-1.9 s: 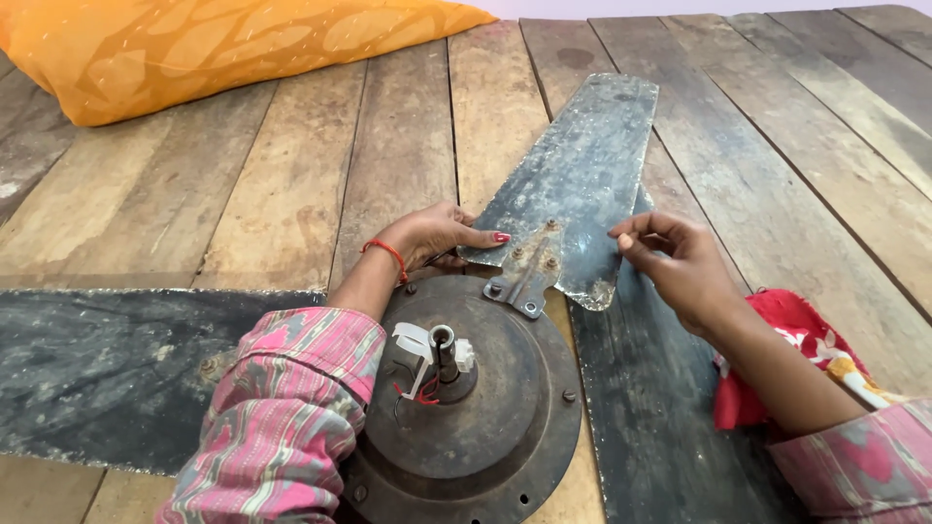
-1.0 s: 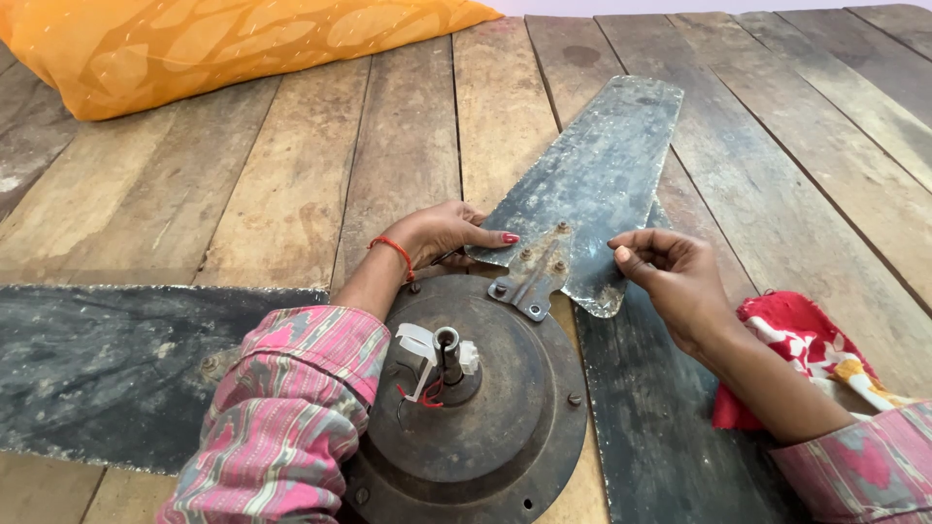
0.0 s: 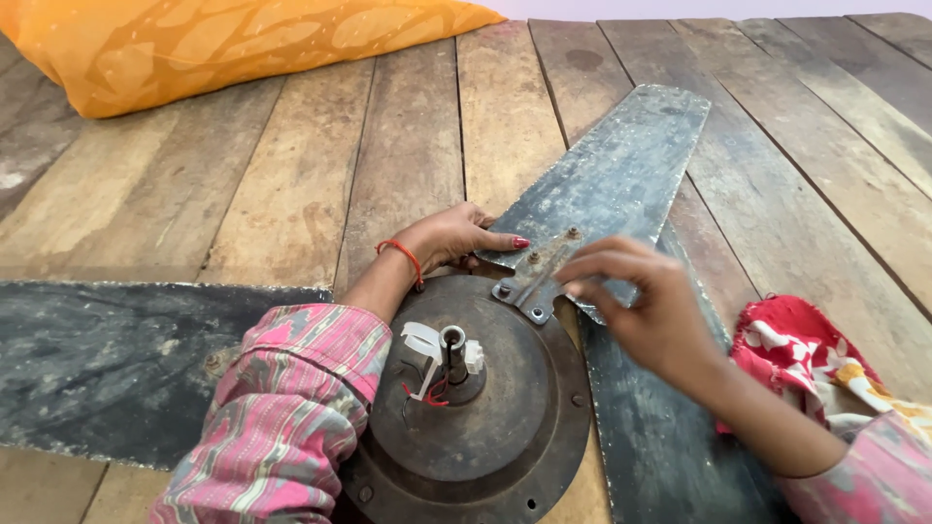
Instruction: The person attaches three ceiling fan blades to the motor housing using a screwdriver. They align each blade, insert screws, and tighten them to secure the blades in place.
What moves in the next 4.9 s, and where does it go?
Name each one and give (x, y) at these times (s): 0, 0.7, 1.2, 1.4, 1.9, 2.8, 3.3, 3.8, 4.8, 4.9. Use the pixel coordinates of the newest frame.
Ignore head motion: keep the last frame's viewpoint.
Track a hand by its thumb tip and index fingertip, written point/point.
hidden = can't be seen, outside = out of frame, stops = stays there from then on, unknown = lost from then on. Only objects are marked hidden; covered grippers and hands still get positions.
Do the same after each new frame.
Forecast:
right hand: (570, 291)/(557, 281) (542, 318)/(537, 301) (528, 325)/(543, 298) (519, 317)/(536, 305) (543, 312)/(526, 298) (543, 313)/(543, 302) (539, 314)/(524, 307) (536, 321)/(545, 297) (528, 319)/(546, 299) (530, 316)/(533, 294)

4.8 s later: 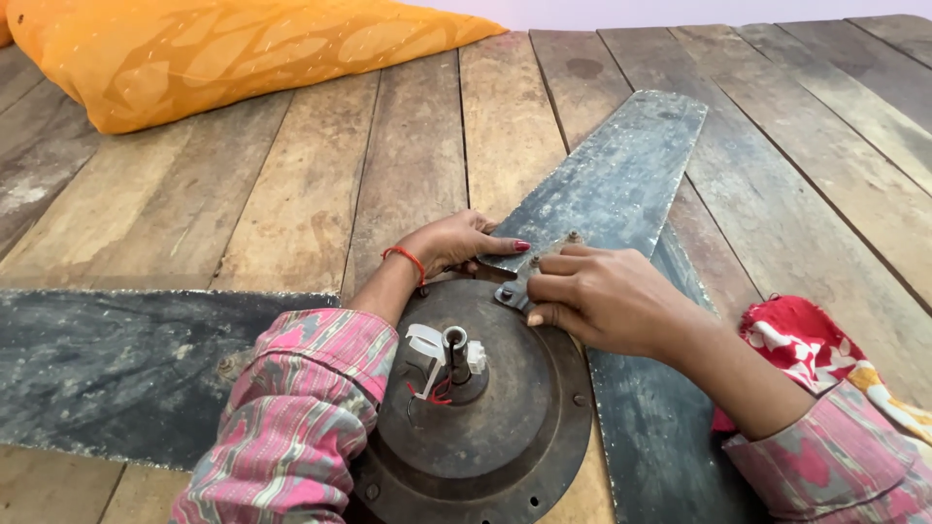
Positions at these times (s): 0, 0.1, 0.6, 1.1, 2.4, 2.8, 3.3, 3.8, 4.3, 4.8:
round dark fan motor housing: (469, 406) (469, 406) (469, 406) (469, 406) (475, 376) (473, 399) (465, 406) (444, 426) stops
speckled grey fan blade: (616, 188) (615, 189) (615, 188) (616, 189) (619, 191) (551, 192) (473, 187) (461, 186) stops
dark worn fan blade: (93, 373) (93, 373) (93, 373) (93, 373) (65, 360) (0, 454) outside outside stops
streaked grey fan blade: (668, 396) (668, 396) (668, 396) (668, 396) (668, 396) (668, 396) (668, 396) (668, 396) (658, 387) (848, 312)
blue-handled screwdriver: hidden hidden hidden hidden (431, 242) (395, 266) (351, 285) (312, 258) (425, 281) (442, 320)
red, white and yellow cloth: (808, 354) (808, 354) (808, 354) (808, 354) (808, 354) (808, 354) (808, 354) (842, 350) (865, 381) (865, 381)
left hand: (529, 246)/(505, 255) (528, 246)/(506, 256) (530, 245)/(510, 255) (530, 246)/(511, 253) (440, 267)/(420, 280) (408, 294)/(395, 301) (370, 326)/(355, 310) (350, 327)/(351, 294) (408, 384)/(438, 318) (452, 411)/(450, 356)
right hand: (532, 321)/(550, 301) (534, 317)/(537, 295) (532, 316)/(533, 304) (535, 316)/(532, 306) (542, 450)/(590, 322) (581, 427)/(572, 321) (574, 390)/(564, 281) (743, 358)/(737, 340) (688, 324)/(690, 320) (857, 306)/(865, 303)

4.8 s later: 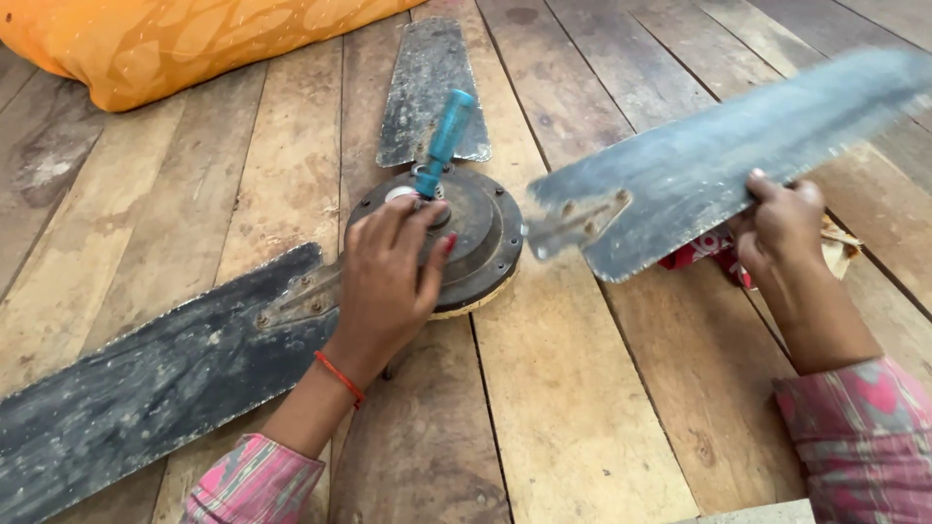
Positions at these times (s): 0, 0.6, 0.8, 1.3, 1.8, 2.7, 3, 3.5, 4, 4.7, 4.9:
round dark fan motor housing: (444, 240) (444, 240) (444, 240) (444, 240) (444, 240) (422, 236) (429, 234) (428, 237) (426, 233) (428, 239) (430, 239)
speckled grey fan blade: (433, 87) (433, 87) (433, 87) (433, 87) (433, 87) (425, 88) (415, 85) (398, 88) (397, 86) (397, 86) (398, 76)
dark worn fan blade: (153, 386) (153, 386) (153, 386) (153, 386) (153, 386) (158, 380) (169, 401) (211, 412) (221, 400) (227, 390) (235, 376)
streaked grey fan blade: (735, 160) (758, 244) (748, 247) (724, 260) (724, 260) (716, 257) (722, 261) (722, 273) (712, 274) (702, 268) (702, 268)
blue-handled screwdriver: (431, 175) (535, 217) (557, 221) (504, 218) (417, 239) (507, 231) (514, 212) (507, 205) (513, 211) (524, 214) (516, 207)
left hand: (445, 242)/(440, 202) (525, 272)/(521, 246) (534, 268)/(532, 254) (480, 265)/(489, 246) (407, 292)/(417, 264) (496, 305)/(495, 242) (509, 288)/(507, 228) (511, 283)/(506, 226) (509, 263)/(507, 237) (519, 256)/(507, 238) (504, 263)/(498, 252)
right hand: (756, 169)/(765, 168) (734, 266)/(770, 252) (716, 280)/(745, 265) (519, 396)/(501, 371) (411, 376)/(399, 367) (630, 189)/(641, 182) (637, 187)/(649, 181) (646, 196)/(656, 192) (642, 192)/(655, 187) (631, 174)/(646, 167) (581, 208)/(582, 205)

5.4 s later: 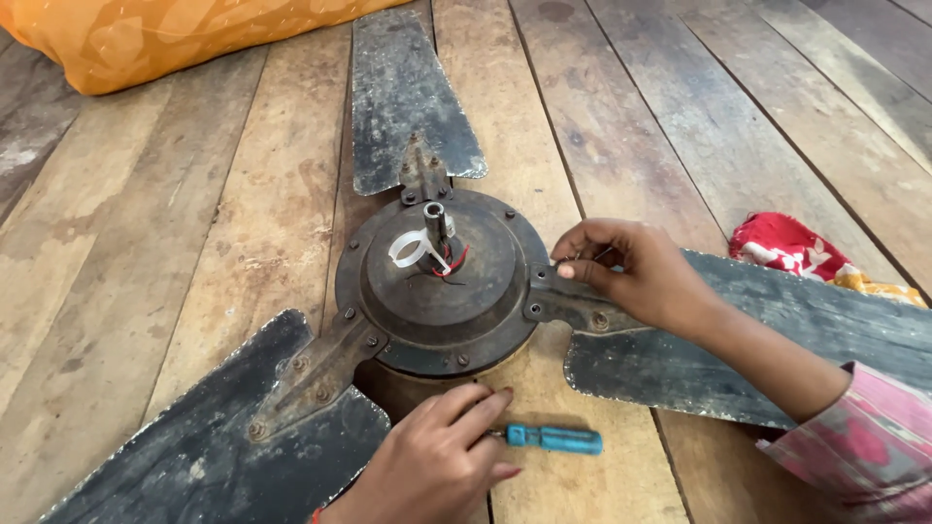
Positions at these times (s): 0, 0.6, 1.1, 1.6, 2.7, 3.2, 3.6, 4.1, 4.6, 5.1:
streaked grey fan blade: (765, 346) (758, 332) (746, 326) stops
small dark screw: (553, 263) (556, 266) (553, 261) (550, 260) (534, 265) (532, 255) hidden hidden hidden hidden
left hand: (514, 474)/(492, 440) (539, 350)/(548, 301) (539, 343)/(542, 300) (542, 340)/(544, 300) (539, 357)/(544, 310) (532, 357)/(537, 311) stops
right hand: (566, 271)/(565, 258) (564, 269)/(572, 257) (559, 268)/(568, 255) (558, 267)/(566, 254) (546, 266)/(540, 259) (548, 261)/(535, 255) (537, 263)/(534, 250) (549, 263)/(547, 253) (542, 263)/(550, 250) (526, 267)/(565, 271)

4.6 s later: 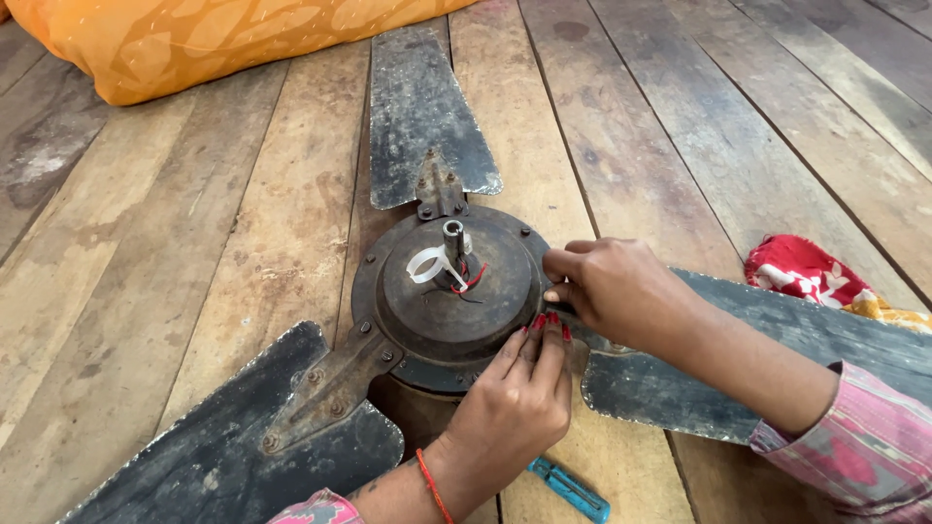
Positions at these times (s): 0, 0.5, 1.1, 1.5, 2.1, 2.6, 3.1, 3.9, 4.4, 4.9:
streaked grey fan blade: (772, 365) (774, 368) (778, 370) (782, 370) (787, 378) (800, 382) (809, 395) stops
small dark screw: hidden hidden hidden hidden hidden hidden hidden (570, 316) (559, 325) (555, 331)
left hand: (543, 383)/(548, 347) (545, 384)/(550, 343) (545, 383)/(550, 344) (547, 386)/(554, 343) (545, 387)/(554, 343) (555, 380)/(564, 339) (447, 416)/(442, 355) (552, 398)/(536, 328) (543, 387)/(533, 323) (544, 386)/(544, 320)
right hand: (554, 291)/(563, 278) (538, 295)/(577, 300) (539, 302)/(551, 278) (549, 301)/(565, 281) (557, 301)/(552, 282) (564, 296)/(562, 282) (489, 471)/(503, 445) (582, 317)/(568, 302) (570, 321)/(558, 313) (642, 245)/(650, 240)

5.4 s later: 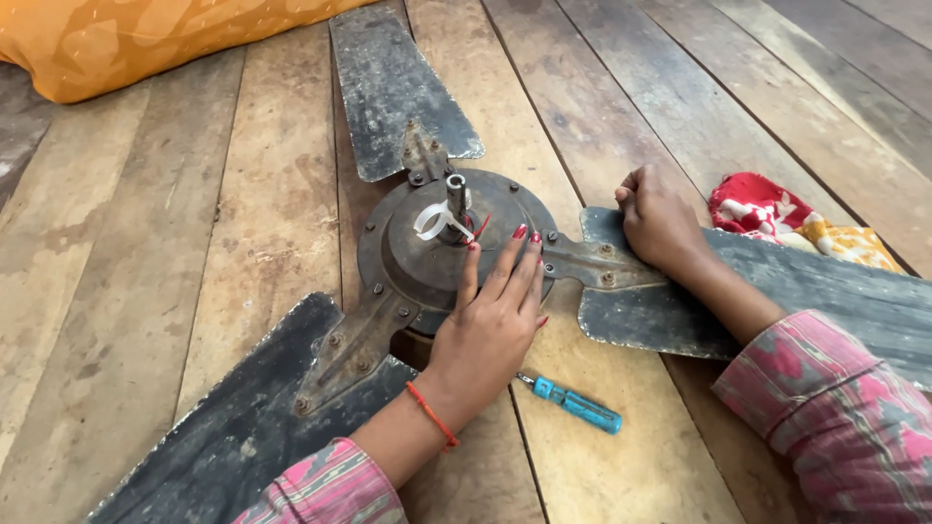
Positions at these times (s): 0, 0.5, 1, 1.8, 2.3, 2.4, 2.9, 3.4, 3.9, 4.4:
small dark screw: (549, 269) (549, 269) (549, 268) (543, 269) (549, 276) (549, 276) hidden hidden hidden (580, 289)
left hand: (543, 318)/(536, 262) (542, 319)/(537, 261) (539, 318)/(540, 266) (542, 319)/(525, 235) (545, 321)/(530, 240) (547, 322)/(532, 241) (548, 325)/(536, 245) (549, 325)/(537, 245) (551, 332)/(533, 245) (535, 354)/(517, 276)
right hand: (621, 190)/(633, 189) (585, 226)/(575, 215) (559, 274)/(545, 259) (541, 274)/(538, 248) (548, 283)/(545, 268) (550, 281)/(552, 261) (546, 276)/(565, 266) (553, 282)/(569, 261) (554, 291)/(578, 280) (602, 415)/(623, 388)

